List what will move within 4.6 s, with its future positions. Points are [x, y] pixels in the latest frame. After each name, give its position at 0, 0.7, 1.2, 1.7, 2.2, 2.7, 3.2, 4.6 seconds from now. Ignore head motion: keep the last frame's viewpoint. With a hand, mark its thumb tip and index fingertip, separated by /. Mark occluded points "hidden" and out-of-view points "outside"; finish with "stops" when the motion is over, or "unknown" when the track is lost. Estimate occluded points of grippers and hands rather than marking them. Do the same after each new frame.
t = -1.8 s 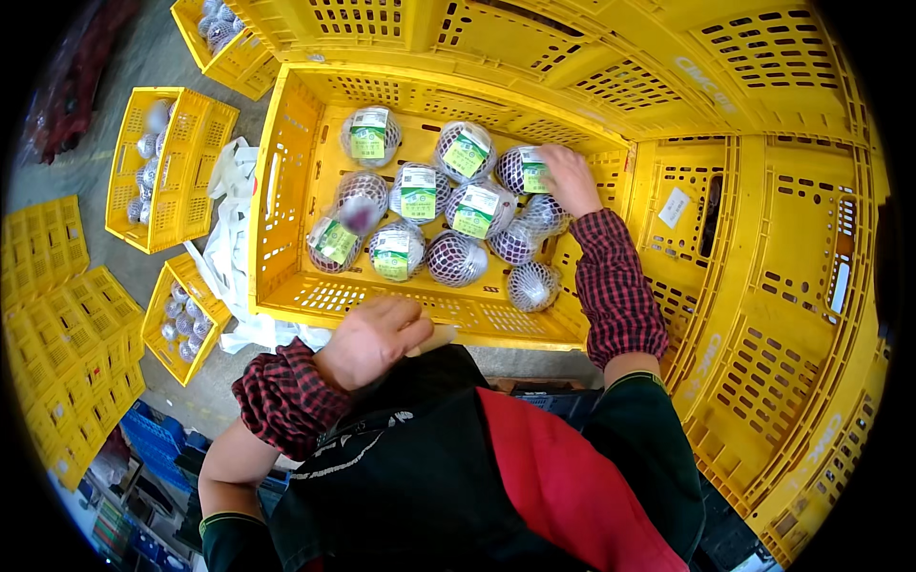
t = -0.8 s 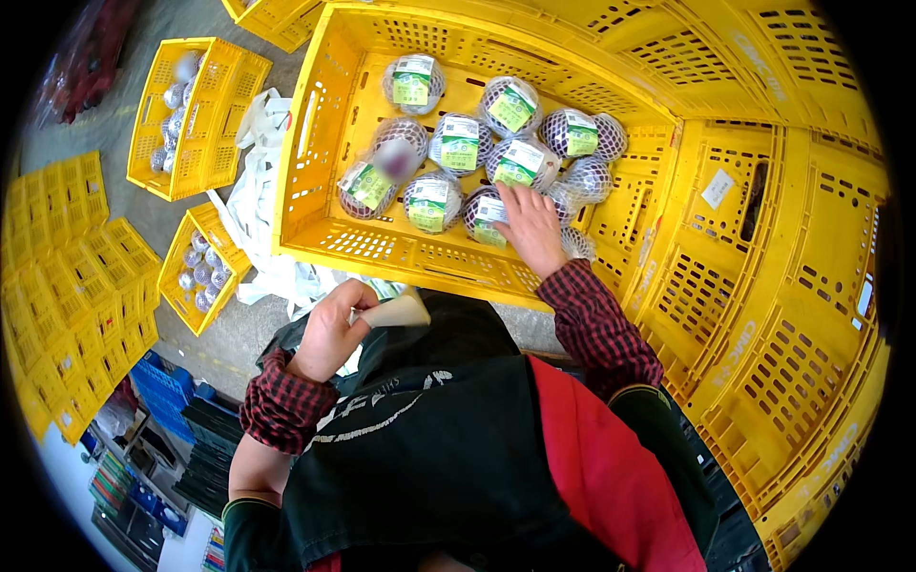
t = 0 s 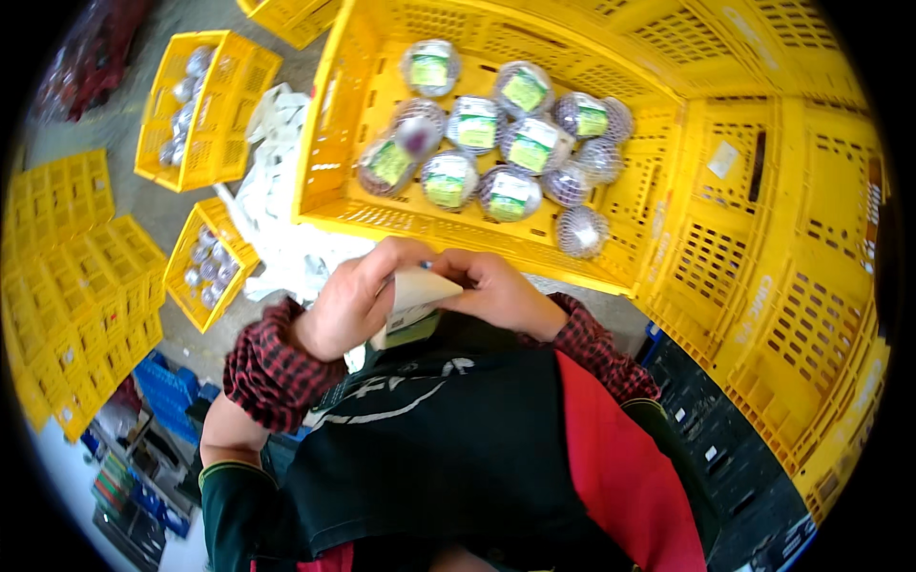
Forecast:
long white backing strip of labels: [418, 293] [440, 303] [447, 293] [468, 252] [456, 254] [422, 264] [395, 271] [143, 270]
green and white label: hidden [458, 308] [582, 230] [585, 226] [585, 226] [585, 226] [585, 226] hidden
green and white label: hidden hidden hidden hidden hidden [616, 172] [598, 165] hidden
left hand: [393, 280]/[424, 254] [428, 296]/[422, 284] [427, 299]/[446, 287] [457, 249]/[466, 236] [450, 245]/[466, 201] [396, 261]/[403, 251] [388, 276]/[395, 263] [141, 268]/[135, 260]
right hand: [429, 297]/[422, 291] [479, 307]/[477, 286] [592, 229]/[604, 213] [502, 250]/[489, 220] [469, 252]/[460, 238] [621, 168]/[625, 151] [608, 183]/[607, 184] [149, 249]/[159, 254]

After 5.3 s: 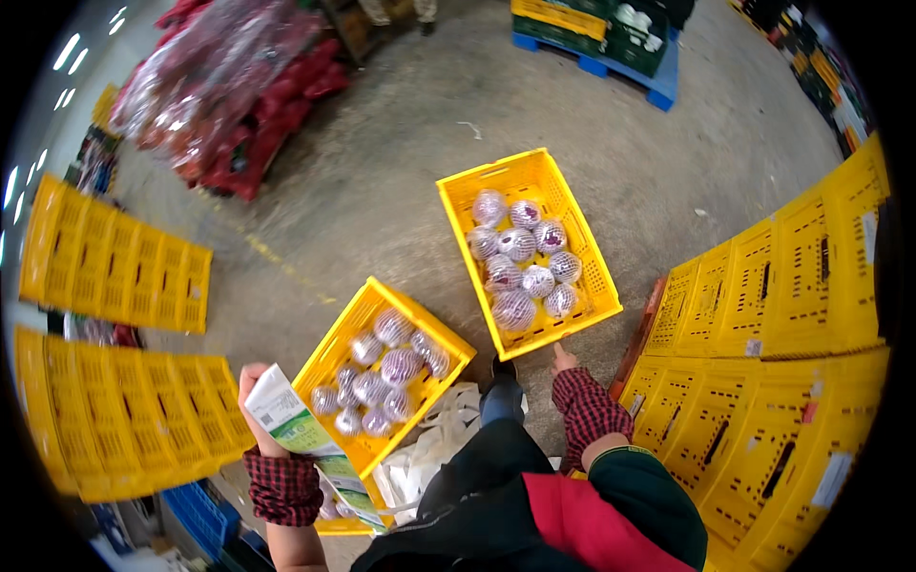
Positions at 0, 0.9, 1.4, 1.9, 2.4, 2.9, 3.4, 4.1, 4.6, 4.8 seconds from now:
long white backing strip of labels: [293, 422] [492, 230] [366, 348] [284, 451] [284, 394] [309, 377] [444, 466] outside [298, 542] outside
yellow crate of netted red cabbages: [527, 253] [542, 258] [523, 305] [508, 474] [477, 482] [492, 466] [652, 492] [646, 457] [643, 463] [645, 487]
left hand: [279, 362]/[283, 366] [488, 182]/[487, 178] [352, 305]/[356, 301] [268, 401]/[274, 390] [259, 338]/[275, 330] [291, 308]/[305, 306] [396, 400]/[415, 382] [455, 564]/[464, 565] [276, 526]/[274, 522] [409, 562]/outside
right hand: [556, 338]/[555, 347] [575, 343]/[570, 344] [634, 348]/[629, 353] [610, 441]/[608, 439] [611, 564]/[620, 544] [631, 565]/[628, 557] unknown

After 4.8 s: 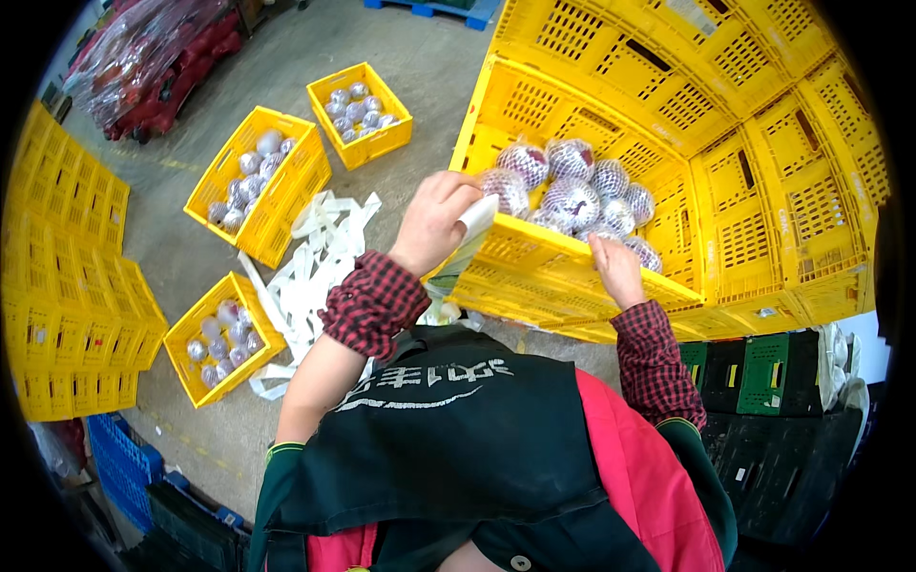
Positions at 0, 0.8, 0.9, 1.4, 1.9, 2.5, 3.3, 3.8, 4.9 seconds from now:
long white backing strip of labels: [468, 236] [526, 223] [530, 227] [539, 221] [513, 273] [500, 254] [591, 255] [565, 255] [568, 294]
yellow crate of netted red cabbages: [575, 193] [549, 201] stops
green and white label: hidden [534, 224] [559, 161] [525, 155] stops
green and white label: hidden hidden hidden hidden hidden hidden hidden [571, 269] [571, 193]
left hand: [458, 212]/[470, 197] [519, 222]/[516, 198] [508, 239]/[500, 221] [518, 225]/[534, 199] [482, 271]/[478, 263] [479, 234]/[467, 203] [568, 267]/[586, 243] [559, 248]/[542, 259] [556, 295]/[556, 273]
right hand: [591, 239]/[598, 256] [554, 198]/[548, 186] [569, 154]/[562, 148] [520, 161]/[518, 144] [493, 173]/[493, 161] [528, 258]/[507, 266] [560, 155]/[567, 136] [604, 239]/[599, 228] [597, 276]/[590, 265]

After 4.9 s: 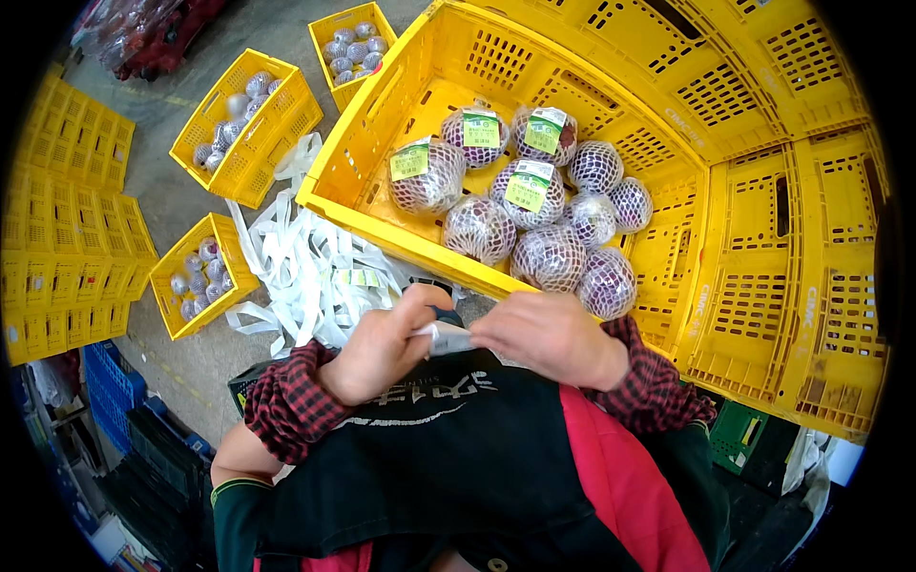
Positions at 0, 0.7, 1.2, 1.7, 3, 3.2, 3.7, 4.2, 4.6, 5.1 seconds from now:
long white backing strip of labels: [444, 337] [426, 274] [453, 324] [478, 302] [489, 289] [490, 287] [467, 267] [487, 276] [455, 217] [480, 293]
green and white label: [452, 339] [482, 226] stops
green and white label: hidden hidden [533, 301] [554, 254] [564, 257] stops
left hand: [434, 332]/[441, 304] [390, 266]/[389, 261] [442, 324]/[452, 305] [448, 306]/[474, 287] [487, 313]/[523, 294] [476, 280]/[492, 268] [467, 257]/[464, 248] [473, 257]/[470, 251] [436, 173]/[445, 185] [453, 275]/[508, 233]
right hand: [490, 325]/[487, 306] [456, 272]/[447, 258] [560, 304]/[561, 293] [543, 278]/[556, 239] [577, 229]/[594, 202] [540, 253]/[529, 221] [555, 222]/[542, 191] [598, 160]/[617, 151] [525, 235]/[488, 205] [510, 293]/[502, 268]

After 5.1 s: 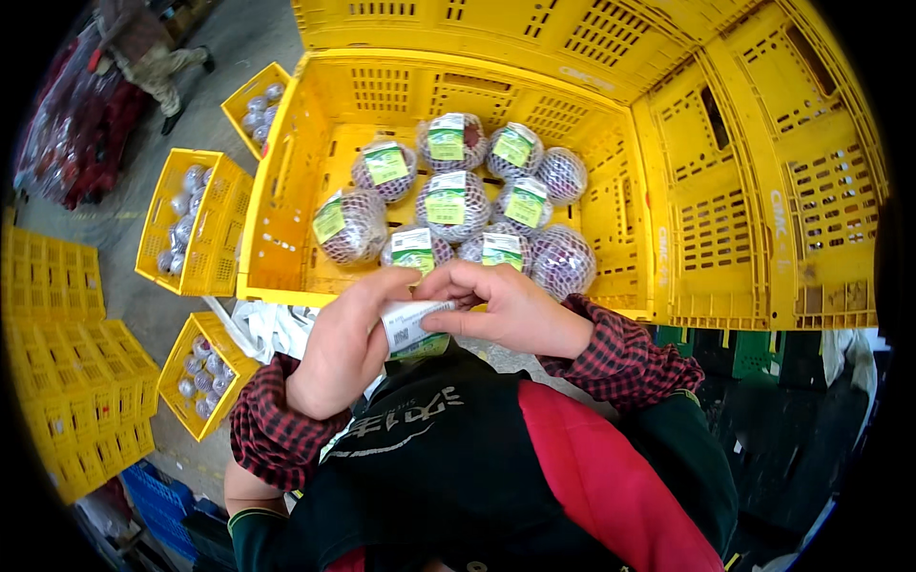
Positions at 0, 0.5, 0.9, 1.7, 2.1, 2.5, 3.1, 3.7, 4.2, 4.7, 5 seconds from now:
long white backing strip of labels: [415, 326] [419, 319] [466, 308] [439, 326] [282, 355] [233, 369] [182, 371] [207, 336] [244, 349] [157, 317] [143, 298]
green and white label: [415, 332] [446, 311] [572, 169] [568, 172] [568, 172] hidden hidden hidden hidden hidden hidden
left hand: [378, 322]/[406, 270] [407, 323]/[414, 286] [435, 317]/[459, 295] [396, 325]/[371, 332] [248, 360]/[248, 351] [189, 388]/[184, 377] [154, 388]/[148, 384] [230, 349]/[224, 345] [278, 325]/[282, 323] [144, 319]/[139, 306] [136, 305]/[132, 292]
right hand: [431, 322]/[420, 299] [501, 266]/[494, 251] [580, 168]/[587, 155] [568, 256]/[570, 242] [570, 270]/[575, 242] [266, 366]/[229, 324] [213, 286]/[218, 281] [280, 289]/[285, 288] [277, 297]/[276, 289] [159, 307]/[169, 310] [134, 294]/[139, 299]

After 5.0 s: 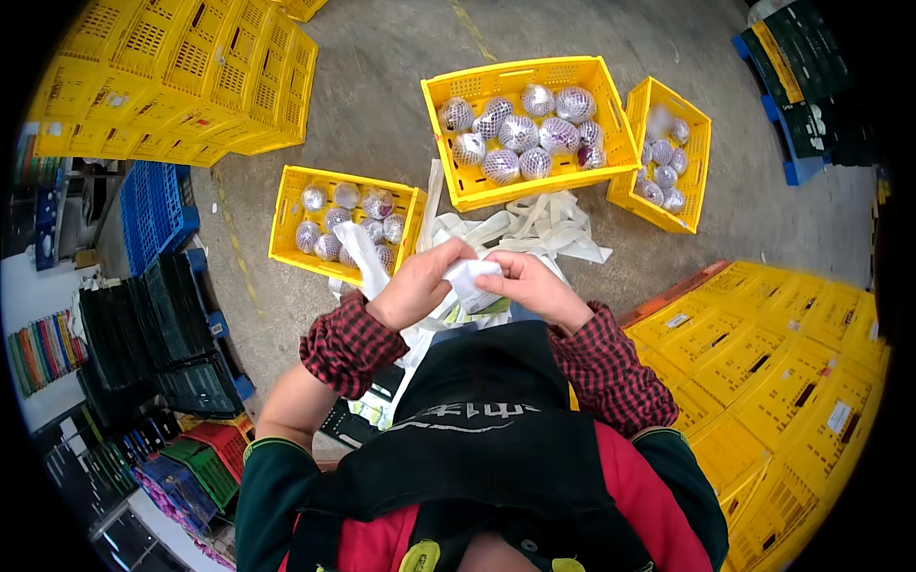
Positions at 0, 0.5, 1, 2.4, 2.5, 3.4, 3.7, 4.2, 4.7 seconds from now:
long white backing strip of labels: [472, 283] [498, 223] [487, 201] [490, 217] [490, 213] [484, 216] [491, 219] [512, 211] [496, 224]
green and white label: hidden [525, 187] [469, 151] stops
left hand: [455, 284]/[471, 265] [497, 231]/[499, 213] [473, 201]/[479, 193] [478, 227]/[483, 214] [479, 221]/[485, 209] [472, 224]/[477, 211] [480, 228]/[487, 216] [508, 212]/[500, 212] [485, 225]/[489, 217]
right hand: [477, 282]/[467, 281] [541, 169]/[541, 162] [462, 149]/[460, 125] [452, 120]/[446, 100] [453, 122]/[447, 103] [501, 103]/[495, 94] [509, 113]/[492, 103] [525, 204]/[520, 199] [514, 138]/[513, 111]

